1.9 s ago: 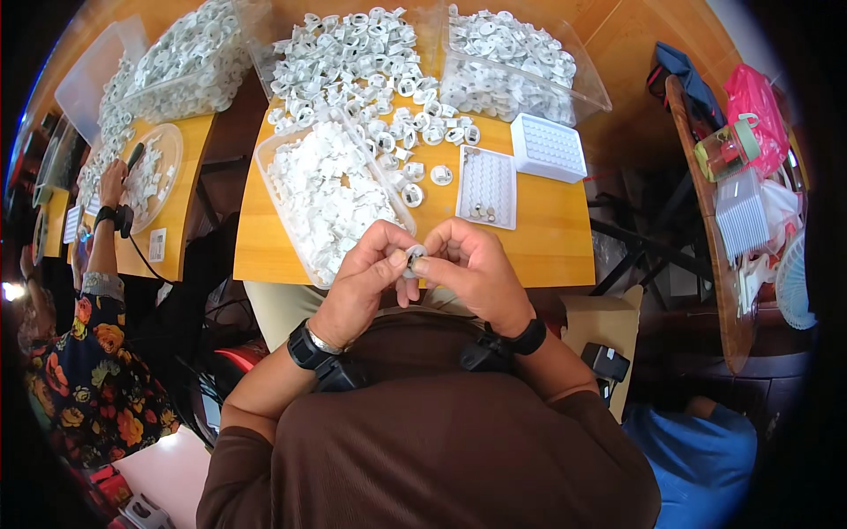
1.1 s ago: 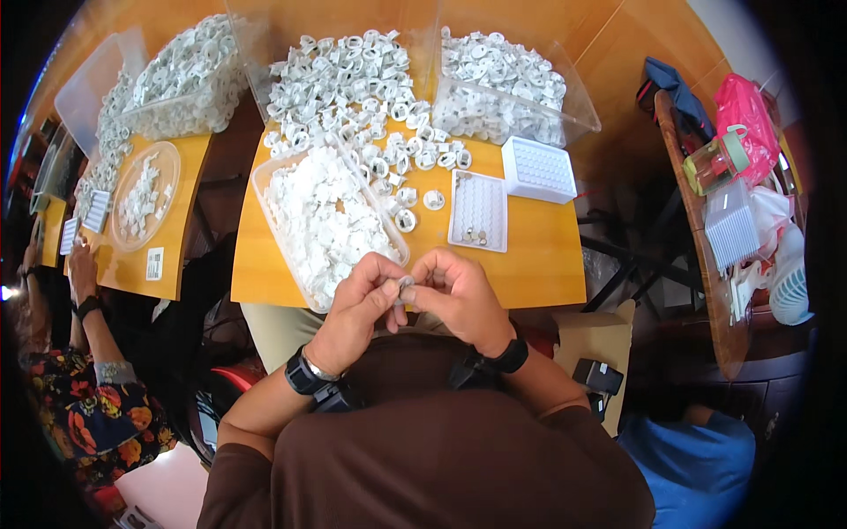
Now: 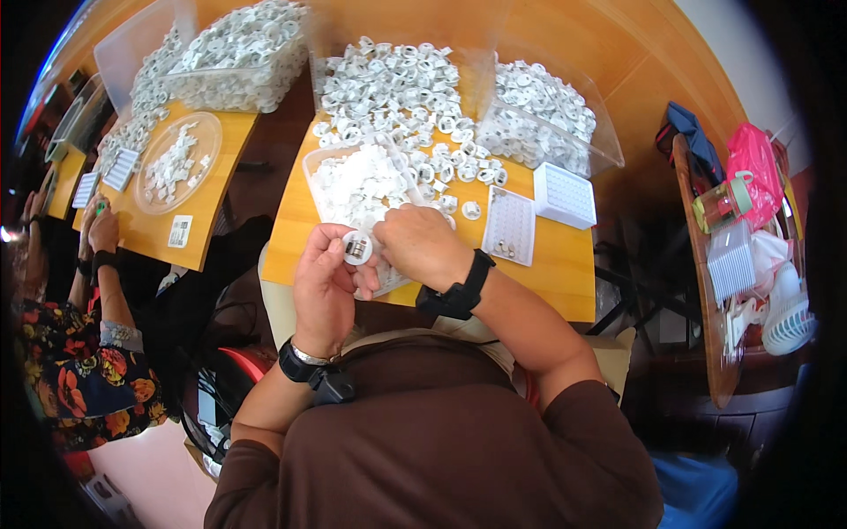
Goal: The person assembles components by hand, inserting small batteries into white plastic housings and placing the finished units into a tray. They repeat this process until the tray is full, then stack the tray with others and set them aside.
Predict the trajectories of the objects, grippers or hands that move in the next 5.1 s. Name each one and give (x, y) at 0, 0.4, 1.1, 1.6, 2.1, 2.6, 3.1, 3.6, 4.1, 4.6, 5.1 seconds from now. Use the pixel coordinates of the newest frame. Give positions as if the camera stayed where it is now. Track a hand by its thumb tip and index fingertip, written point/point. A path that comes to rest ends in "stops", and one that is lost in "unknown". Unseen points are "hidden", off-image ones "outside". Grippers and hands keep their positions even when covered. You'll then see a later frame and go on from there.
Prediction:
white round plastic housing: (356, 247) (367, 250) (409, 256) (410, 256) (405, 251) (411, 254) (415, 254) (420, 257) (433, 253) (433, 250) (440, 252)
small white plastic cover: hidden (404, 224) (427, 249) (426, 259) (425, 257) (431, 245) (414, 257) (419, 259) (433, 253) (433, 250) (440, 252)
left hand: (332, 237)/(348, 234) (346, 238)/(361, 238) (391, 242)/(405, 245) (392, 241)/(406, 244) (386, 239)/(400, 242) (392, 241)/(406, 243) (399, 245)/(412, 244) (406, 248)/(420, 245) (428, 267)/(438, 239) (424, 264)/(435, 236) (427, 275)/(435, 236)
right hand: (389, 250)/(393, 245) (409, 224)/(406, 220) (435, 248)/(430, 235) (430, 257)/(423, 248) (435, 257)/(426, 240) (439, 244)/(437, 236) (424, 253)/(426, 251) (427, 255)/(432, 249) (445, 251)/(450, 244) (443, 255)/(442, 238) (450, 257)/(451, 242)

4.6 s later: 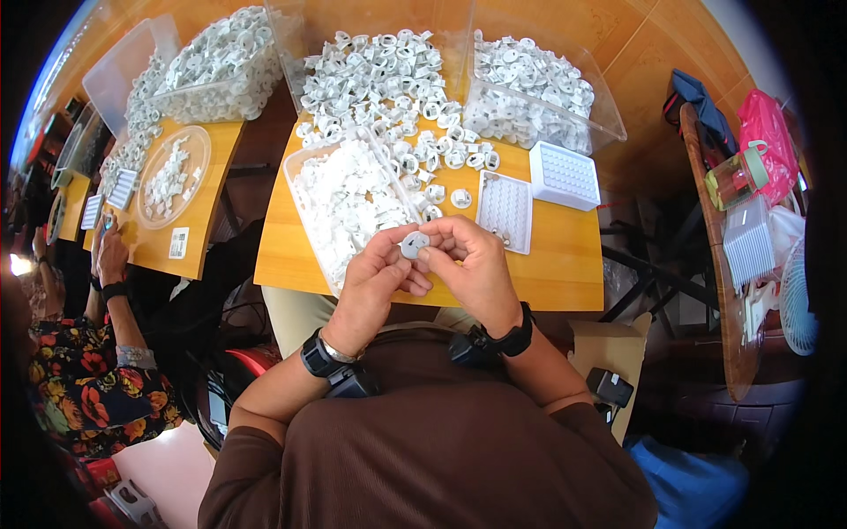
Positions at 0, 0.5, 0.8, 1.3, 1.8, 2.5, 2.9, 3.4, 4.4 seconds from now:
white round plastic housing: (414, 245) (422, 247) (423, 252) (425, 254) (410, 260) (517, 114) hidden hidden hidden
white round plastic housing: (461, 198) (461, 198) (461, 198) (461, 198) (461, 198) (461, 198) (461, 198) (460, 199) (433, 245)
small white plastic cover: (414, 245) (422, 247) (423, 252) (425, 254) (410, 260) (517, 114) hidden hidden hidden
left hand: (405, 261)/(417, 230) (410, 271)/(418, 229) (412, 276)/(420, 234) (414, 278)/(421, 239) (405, 266)/(416, 250) (395, 274)/(389, 218) (393, 273)/(394, 224) (398, 268)/(407, 228) (407, 240)/(424, 225)
right hand: (425, 249)/(423, 232) (432, 252)/(431, 236) (432, 255)/(435, 243) (431, 257)/(435, 247) (425, 264)/(423, 253) (529, 129)/(528, 117) (476, 181)/(479, 171) (458, 192)/(457, 198) (438, 232)/(431, 222)

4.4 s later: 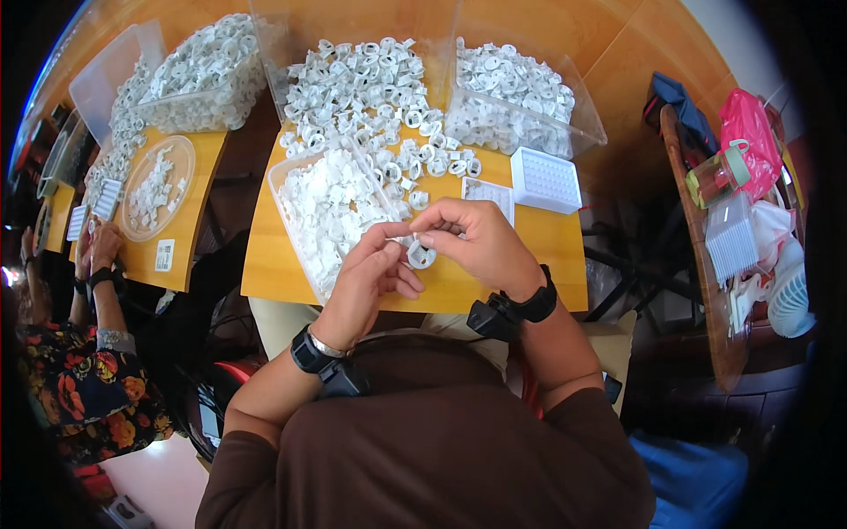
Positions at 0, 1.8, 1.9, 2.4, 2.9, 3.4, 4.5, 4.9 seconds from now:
white round plastic housing: (420, 253) (398, 264) (397, 265) (405, 269) (415, 282) (396, 271) (402, 269) (409, 275)
silver button battery: hidden hidden hidden (417, 264) (413, 279) (394, 271) (402, 269) (409, 275)
left hand: (394, 249)/(410, 233) (372, 259)/(397, 250) (372, 259)/(397, 251) (383, 263)/(403, 258) (403, 277)/(413, 271) (374, 261)/(390, 263) (381, 262)/(396, 260) (389, 267)/(406, 266)
right hand: (424, 239)/(417, 230) (496, 236)/(498, 238) (497, 235)/(498, 237) (431, 267)/(436, 262) (431, 278)/(437, 277) (493, 228)/(494, 226) (433, 267)/(427, 258) (428, 272)/(424, 265)

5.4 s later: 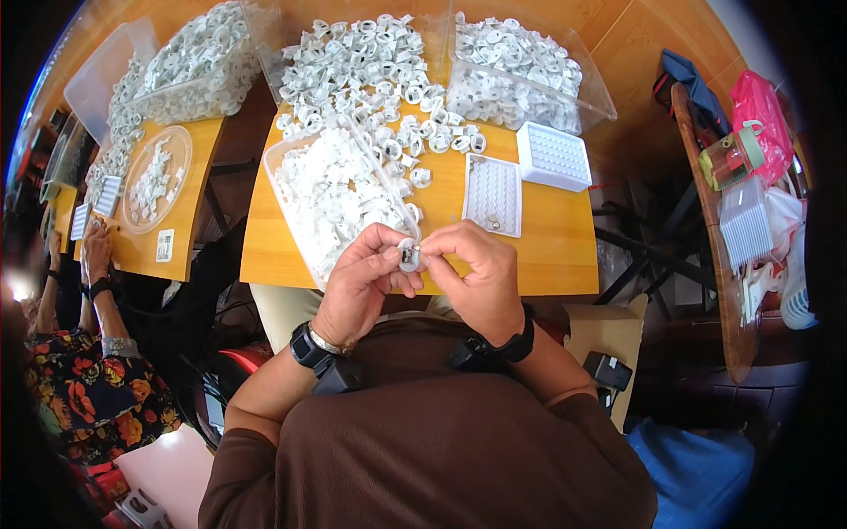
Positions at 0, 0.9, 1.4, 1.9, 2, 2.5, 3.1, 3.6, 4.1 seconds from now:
white round plastic housing: (409, 255) (412, 259) (406, 264) (344, 245) (311, 236) (291, 219) (330, 219) (348, 250) (366, 260)
small white plastic cover: hidden hidden hidden hidden hidden hidden (366, 203) (377, 243) (395, 244)
silver button battery: (417, 249) (414, 260) (406, 264) hidden hidden hidden hidden hidden hidden
left hand: (392, 248)/(407, 246) (401, 258)/(417, 254) (395, 261)/(406, 256) (334, 245)/(353, 238) (287, 235)/(307, 226) (268, 218)/(290, 211) (306, 213)/(329, 210) (322, 241)/(348, 239) (337, 254)/(363, 248)
right hand: (433, 253)/(433, 251) (422, 260)/(429, 255) (412, 259)/(420, 263) (396, 220)/(398, 211) (377, 228)/(375, 210) (360, 214)/(361, 210) (374, 201)/(363, 195) (383, 245)/(371, 241) (403, 241)/(398, 236)

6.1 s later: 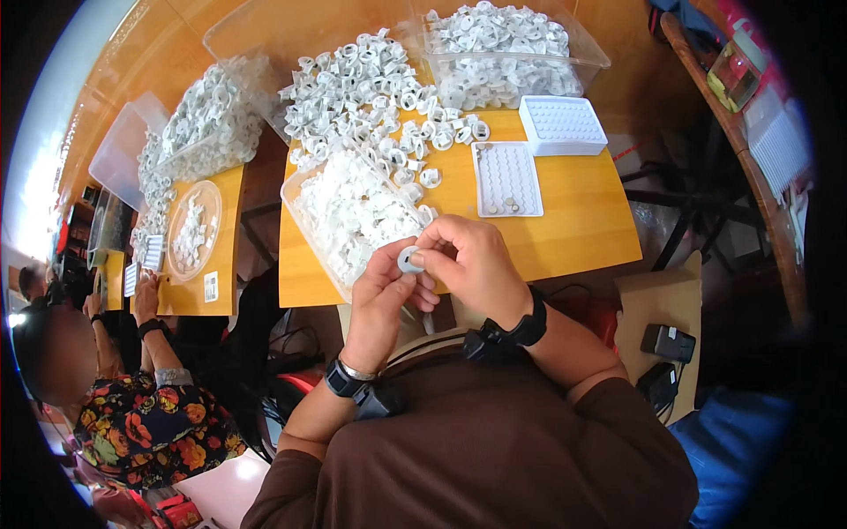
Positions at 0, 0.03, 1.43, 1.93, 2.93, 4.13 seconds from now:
white round plastic housing: (412, 261) (412, 260) (415, 267) (397, 281) hidden hidden
small white plastic cover: (412, 261) (412, 260) (415, 267) (397, 281) hidden hidden
left hand: (412, 276)/(418, 241) (412, 276)/(418, 241) (412, 286)/(417, 248) (391, 284)/(407, 270) (396, 284)/(389, 237) (393, 257)/(408, 226)
right hand: (422, 255)/(432, 249) (423, 256)/(430, 250) (429, 265)/(427, 254) (408, 289)/(404, 272) (481, 118)/(478, 117) (448, 181)/(450, 176)

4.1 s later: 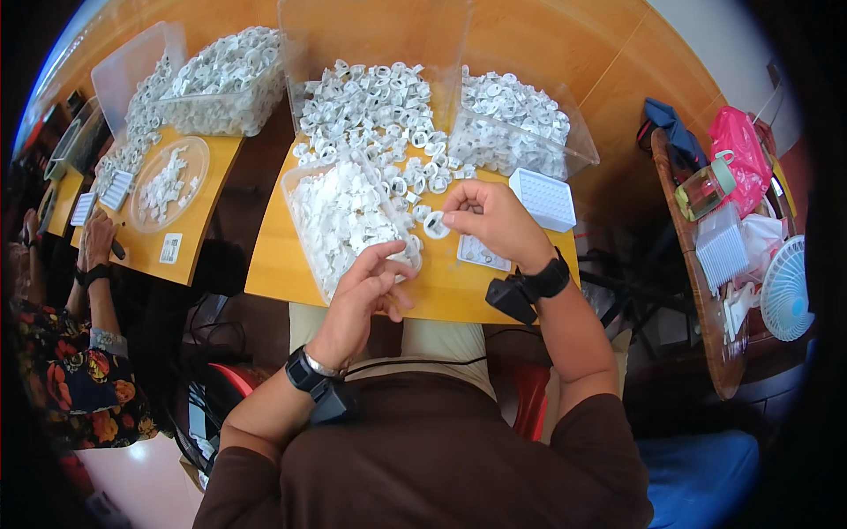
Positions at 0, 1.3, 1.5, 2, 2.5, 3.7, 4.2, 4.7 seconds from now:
white round plastic housing: (435, 225) (396, 281) (401, 284) (404, 285) (409, 290) hidden (412, 291) (414, 293)
silver button battery: hidden hidden hidden hidden hidden hidden (461, 260) (417, 290)
left hand: (389, 272)/(402, 248) (378, 278)/(397, 269) (382, 282)/(401, 269) (384, 282)/(403, 271) (393, 284)/(408, 277) unknown
right hand: (447, 220)/(449, 216) (493, 249)/(492, 250) (493, 249)/(492, 250) (489, 245)/(485, 241) (436, 288)/(436, 280) (492, 258)/(493, 255) (472, 261)/(473, 259) (431, 294)/(430, 288)

